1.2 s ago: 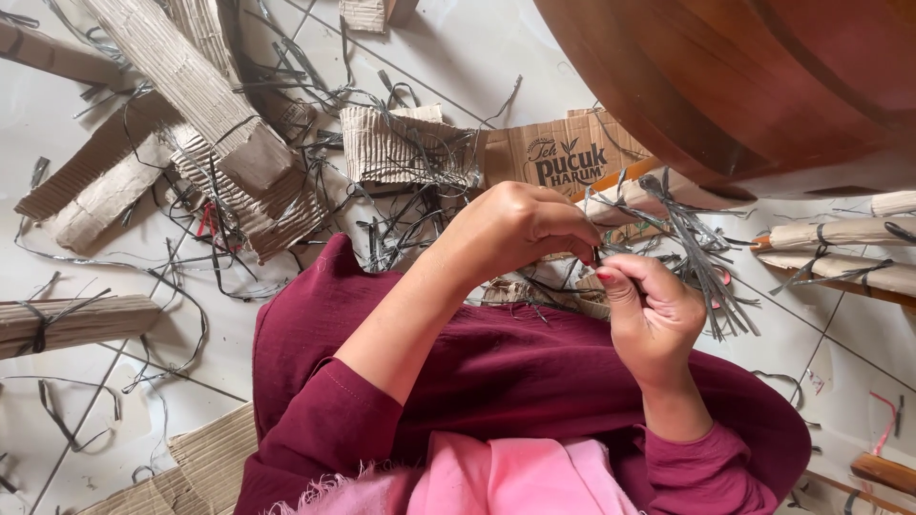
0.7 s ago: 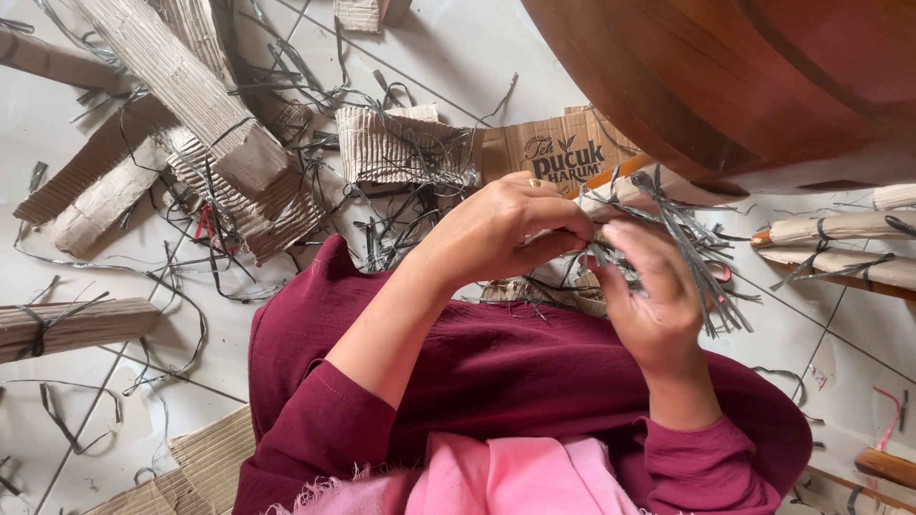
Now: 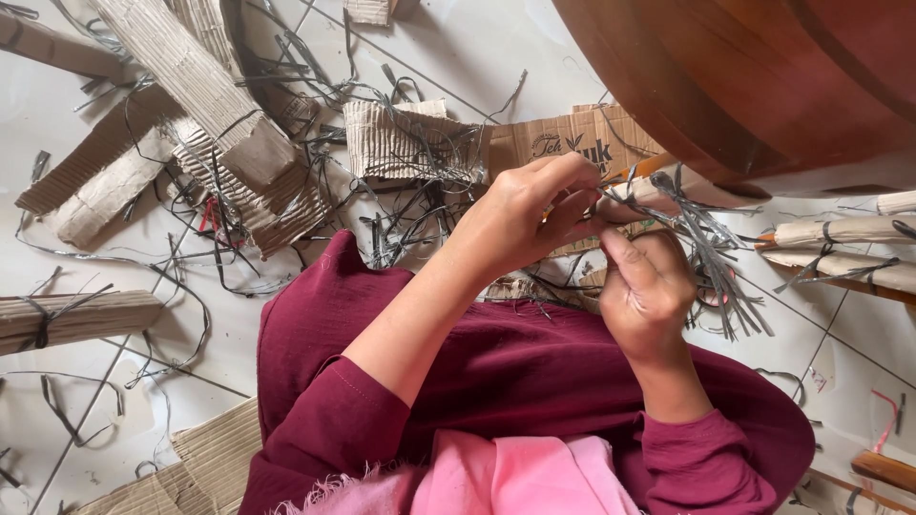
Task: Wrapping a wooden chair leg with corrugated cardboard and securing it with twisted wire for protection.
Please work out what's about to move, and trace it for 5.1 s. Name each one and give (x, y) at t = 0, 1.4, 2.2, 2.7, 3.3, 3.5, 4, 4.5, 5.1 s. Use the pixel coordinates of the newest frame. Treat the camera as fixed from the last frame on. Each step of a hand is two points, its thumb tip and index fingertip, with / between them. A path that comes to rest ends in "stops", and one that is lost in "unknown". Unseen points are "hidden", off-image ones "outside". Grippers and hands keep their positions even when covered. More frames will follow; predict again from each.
gray plastic tying string: (603, 207) (597, 223) (603, 233) (604, 236) (600, 209) (597, 211) (594, 203) (594, 214) (589, 219)
left hand: (588, 194)/(597, 187) (591, 228)/(591, 224) (585, 218)/(583, 215) (595, 227)/(596, 222) (599, 223)/(588, 218) (598, 194)/(585, 190) (579, 223)/(581, 154) (579, 219)/(554, 159) (573, 214)/(551, 176)
right hand: (613, 228)/(597, 223) (600, 219)/(600, 220) (600, 220)/(606, 219) (581, 242)/(581, 238) (597, 221)/(602, 228) (584, 212)/(588, 217) (590, 208)/(588, 209) (582, 219)/(584, 222) (578, 230)/(592, 226)

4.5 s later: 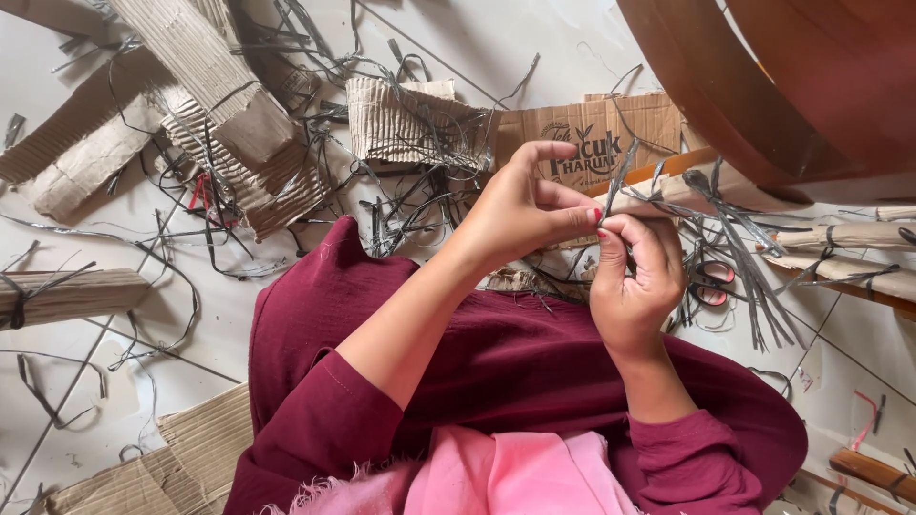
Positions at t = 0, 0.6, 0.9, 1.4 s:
left hand: (594, 217)/(568, 151) (588, 211)/(566, 169) (580, 190)/(574, 166) (471, 132)/(463, 107)
right hand: (599, 218)/(601, 221) (593, 228)/(608, 225) (613, 242)/(636, 269) (584, 317)/(580, 291)

